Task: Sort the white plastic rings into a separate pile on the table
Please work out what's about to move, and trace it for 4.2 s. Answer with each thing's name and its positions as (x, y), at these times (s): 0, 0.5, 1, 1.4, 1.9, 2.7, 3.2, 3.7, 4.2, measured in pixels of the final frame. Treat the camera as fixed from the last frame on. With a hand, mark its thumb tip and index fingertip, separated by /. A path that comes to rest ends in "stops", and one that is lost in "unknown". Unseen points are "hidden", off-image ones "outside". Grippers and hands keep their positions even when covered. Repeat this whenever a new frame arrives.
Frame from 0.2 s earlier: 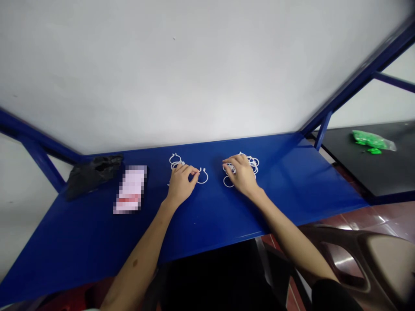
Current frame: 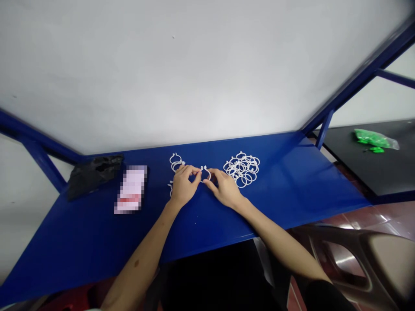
white plastic ring: (205, 175) (209, 179) (211, 182) (218, 175) (252, 162) hidden hidden hidden hidden
white plastic ring: (178, 168) (178, 168) (178, 168) (179, 168) (180, 169) (183, 172) (187, 170) (201, 172) (204, 175)
left hand: (199, 171)/(199, 175) (207, 175)/(208, 175) (208, 178)/(209, 183) (197, 171)/(197, 167) (179, 168)/(181, 163) (180, 170)/(181, 168) (181, 165)/(184, 165) (197, 168)/(200, 166) (204, 172)/(206, 171)
right hand: (206, 180)/(206, 173) (213, 178)/(207, 175) (214, 183)/(207, 179) (222, 171)/(215, 169) (257, 158)/(254, 158) (248, 165)/(246, 165) (245, 167)/(241, 165) (205, 171)/(204, 168) (210, 175)/(205, 174)

